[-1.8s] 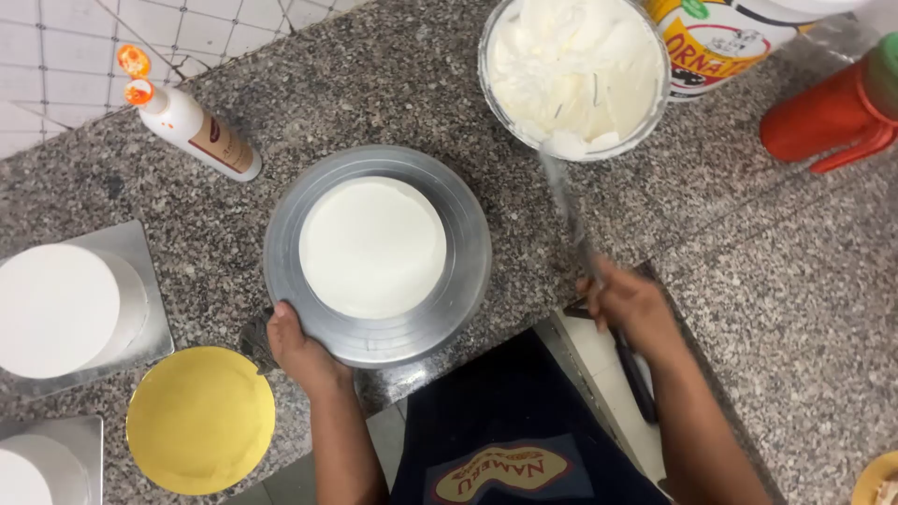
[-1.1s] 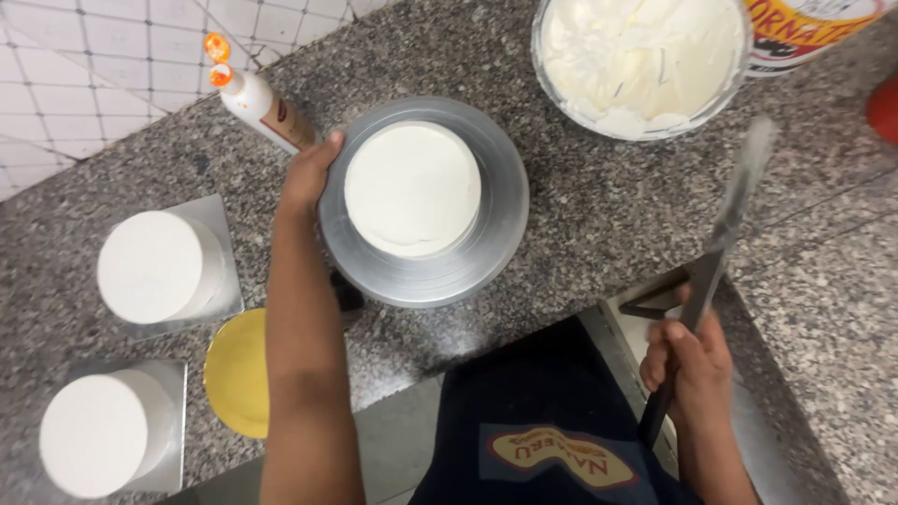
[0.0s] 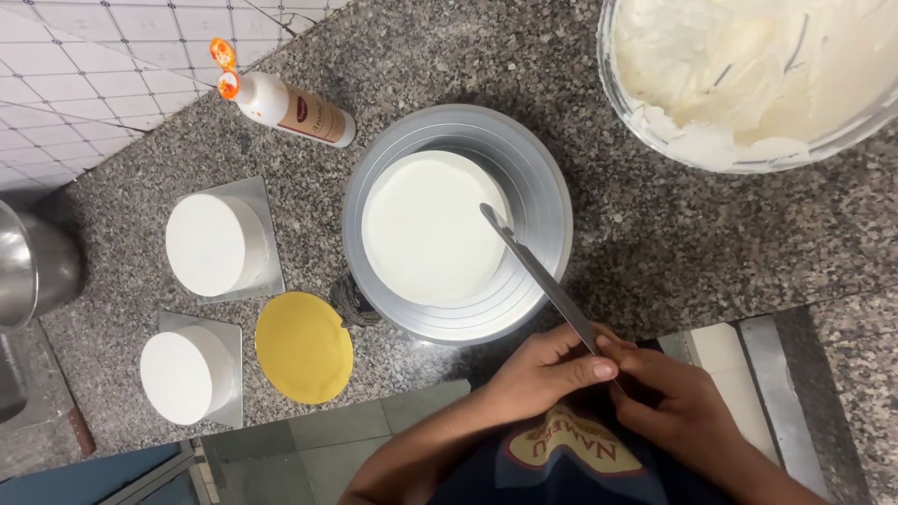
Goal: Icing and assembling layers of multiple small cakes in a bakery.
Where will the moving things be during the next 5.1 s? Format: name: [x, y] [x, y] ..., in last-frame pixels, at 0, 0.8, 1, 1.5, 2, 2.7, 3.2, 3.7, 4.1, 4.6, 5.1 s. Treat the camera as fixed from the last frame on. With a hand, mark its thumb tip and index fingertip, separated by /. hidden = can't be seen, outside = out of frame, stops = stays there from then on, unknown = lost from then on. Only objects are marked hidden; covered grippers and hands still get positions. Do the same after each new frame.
long icing spatula with black handle: [592, 339] [595, 339] [594, 339] [569, 329] [558, 324] [783, 334] [692, 326] [642, 349] [644, 344] [638, 339] [643, 336]
round metal cake turntable: [457, 224] [457, 224] [457, 224] [457, 224] [457, 224] [457, 224] [548, 191] [592, 193] stops
left hand: [607, 365]/[622, 351] [615, 367]/[630, 352] [609, 368]/[625, 353] [581, 359]/[599, 346] [569, 355]/[591, 341] [456, 284]/[473, 287] [433, 144]/[447, 147] [594, 373]/[603, 357] [651, 364]/[671, 341] [647, 360]/[669, 339] [656, 360]/[677, 341]
right hand: [619, 399]/[603, 346] [630, 404]/[609, 343] [624, 406]/[610, 340] [592, 403]/[589, 337] [591, 401]/[581, 331] [752, 359]/[795, 322] [694, 365]/[698, 310] [659, 409]/[650, 337] [669, 413]/[653, 340] stops

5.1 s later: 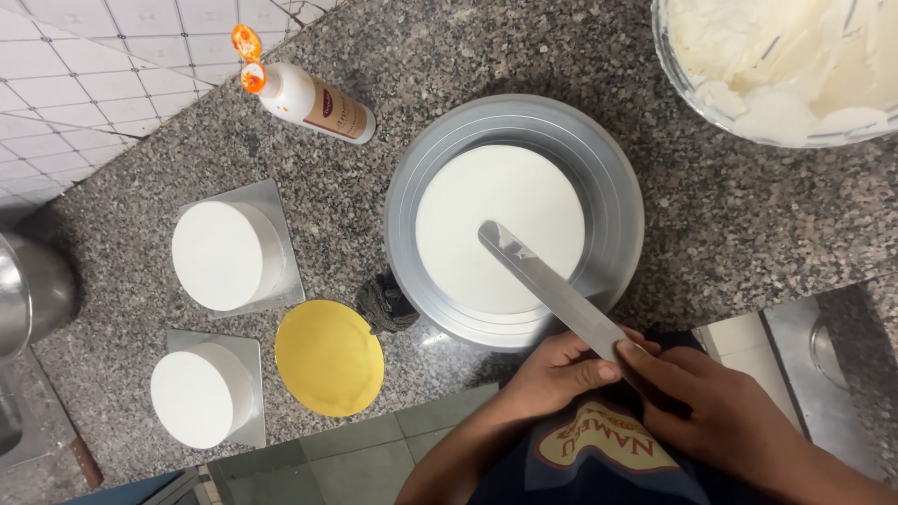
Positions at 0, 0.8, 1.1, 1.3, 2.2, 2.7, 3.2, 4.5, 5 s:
long icing spatula with black handle: [606, 338] [730, 306] [775, 281] [793, 249] [731, 299] [566, 413] [573, 409] [576, 405] [574, 413]
round metal cake turntable: [514, 223] [514, 223] [527, 224] [515, 233] [465, 230] [547, 249] stops
left hand: [615, 365]/[638, 341] [543, 404]/[558, 375] [396, 275]/[426, 258] [398, 258]/[414, 251] [417, 349]/[428, 333] outside/[516, 440] outside/[526, 435] outside/[530, 427] outside/[529, 431]
right hand: [640, 409]/[621, 338] [729, 349]/[715, 321] [769, 298]/[767, 259] [754, 274]/[798, 239] [673, 299]/[758, 260] [524, 491]/[548, 462] [530, 479]/[552, 456] [530, 466]/[558, 448] [523, 473]/[554, 453]

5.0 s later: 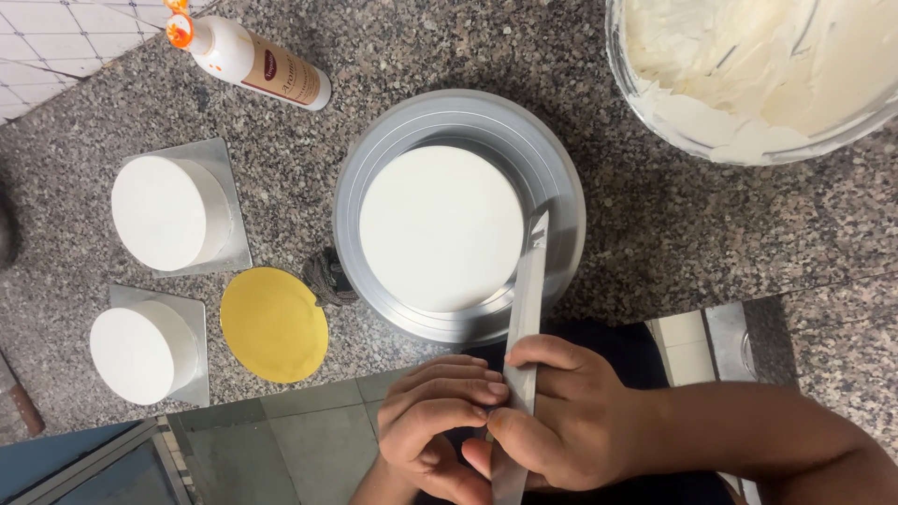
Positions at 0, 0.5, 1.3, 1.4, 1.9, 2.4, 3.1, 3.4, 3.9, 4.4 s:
long icing spatula with black handle: [519, 383] [583, 317] [680, 313] [725, 291] [719, 236] [756, 255] [694, 218] [738, 238] [811, 258] [828, 229]
round metal cake turntable: [459, 219] [459, 219] [459, 219] [430, 217] [439, 182] [418, 144] stops
small black wiping cloth: [328, 276] [328, 276] [328, 276] [328, 276] [328, 276] [340, 240] [402, 281] [405, 273] [331, 260] [150, 290]
left hand: outside/[480, 409] [490, 412]/[510, 369] [483, 372]/[483, 351] [440, 345]/[452, 338] [456, 287]/[454, 269] [390, 236]/[357, 220] [466, 285]/[421, 268] [440, 287]/[434, 274] [417, 242]/[411, 255] [372, 255]/[364, 268]
right hand: [470, 450]/[499, 425] [523, 339]/[547, 317] [667, 351]/[684, 287] [708, 325]/[724, 257] [698, 265]/[731, 214] [765, 255]/[751, 262] [694, 218]/[707, 176] [714, 267]/[743, 220] [762, 310]/[807, 278] [769, 286]/[820, 251]

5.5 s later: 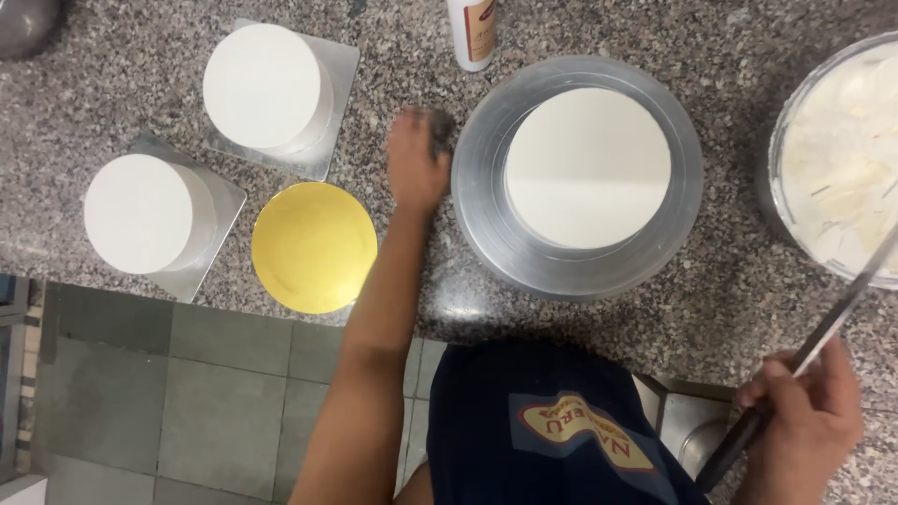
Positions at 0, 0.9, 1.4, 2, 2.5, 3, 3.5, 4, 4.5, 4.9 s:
long icing spatula with black handle: [803, 358] [661, 267] [434, 277] [508, 353] [869, 484] [684, 365] [660, 354] [667, 356] [815, 404] [887, 431]
round metal cake turntable: [577, 178] [577, 178] [577, 178] [577, 178] [577, 178] [579, 227] [585, 216] [587, 216] [572, 206] [575, 208]
small black wiping cloth: [432, 132] [458, 271] [364, 317] [318, 305] [461, 307] [492, 281] stops
left hand: [449, 151]/[419, 114] [476, 305]/[477, 253] [361, 297]/[390, 257] [353, 268]/[342, 253] [484, 294]/[442, 260] [402, 197]/[416, 192] [418, 293]/[424, 289] [513, 319]/[486, 286] [495, 314]/[511, 317] [462, 246]/[475, 253]
right hand: [776, 366]/[812, 335] [657, 332]/[628, 328] [476, 336]/[458, 287] [560, 409]/[526, 352] [847, 475]/outside [695, 397]/[674, 367] [673, 378]/[654, 345] [681, 383]/[661, 349] [777, 424]/[818, 405] [858, 447]/[868, 434]

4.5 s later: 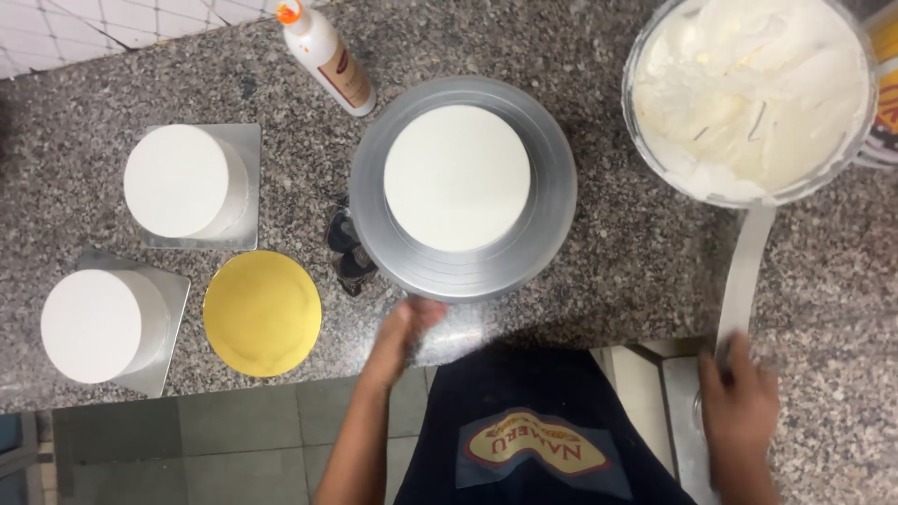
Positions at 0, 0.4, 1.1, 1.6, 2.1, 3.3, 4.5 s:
long icing spatula with black handle: [732, 337] [771, 346] [546, 290] [519, 272] [517, 266] [453, 303] [448, 302]
round metal cake turntable: [463, 189] [474, 191] [474, 173] [478, 165] stops
round white iced cake: [456, 178] [456, 178] [456, 178] [456, 178] [456, 178] [348, 224] [336, 226]
round gold cake board: [262, 313] [262, 313] [262, 313] [262, 313] [256, 296] [275, 253] [316, 238]
left hand: [413, 302]/[439, 304] [376, 244]/[391, 250] [384, 240]/[399, 245] [360, 246]/[365, 240] [284, 330]/[269, 341] [333, 317]/[342, 273] [336, 312]/[346, 265]
right hand: [703, 363]/[734, 338] [750, 367]/[756, 352] [542, 302]/[542, 300] [514, 280]/[517, 294] [514, 278]/[517, 289] [459, 323]/[468, 333] [453, 315]/[463, 329]

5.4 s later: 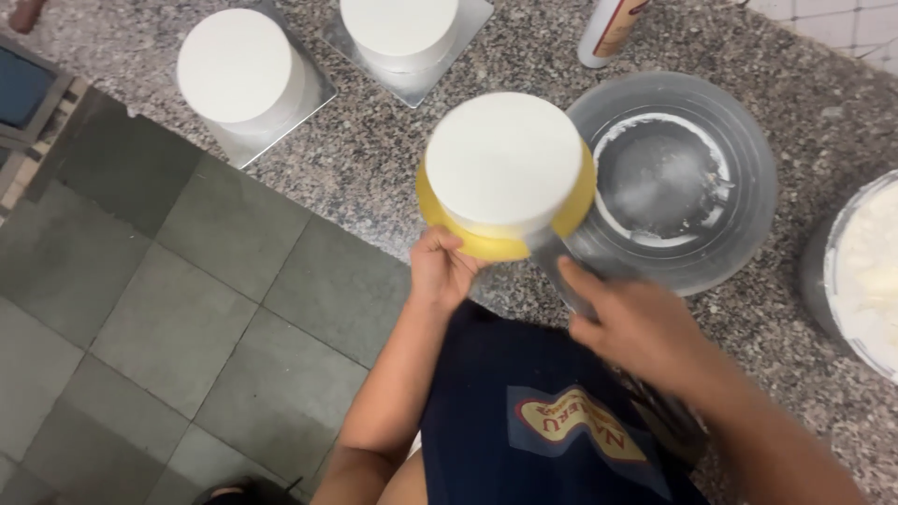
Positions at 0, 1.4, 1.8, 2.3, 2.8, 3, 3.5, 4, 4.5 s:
long icing spatula with black handle: [582, 295] [802, 336] [797, 341] [796, 330] [793, 326] [785, 327] [776, 317] [742, 310] [781, 287]
round metal cake turntable: [664, 184] [655, 194] [638, 184] [635, 172] [662, 181] [648, 189] [652, 193] [661, 196] [682, 201]
round white iced cake: [504, 163] [442, 170] stops
round gold cake board: [505, 182] [444, 175] stops
left hand: [457, 236]/[476, 203] [526, 173]/[539, 185] [565, 322]/[561, 318] [562, 279]/[559, 273] [530, 215]/[543, 211] [567, 304]/[565, 302] [547, 249]/[544, 259] [590, 333]/[588, 326] [538, 182]/[530, 169]
right hand: [576, 321]/[559, 245] [793, 345]/[800, 334] [788, 338]/[810, 323] [790, 329]/[809, 319] [788, 326]/[804, 321] [781, 325]/[799, 320] [770, 318]/[787, 315] [737, 305]/[752, 297] [756, 288]/[769, 289]

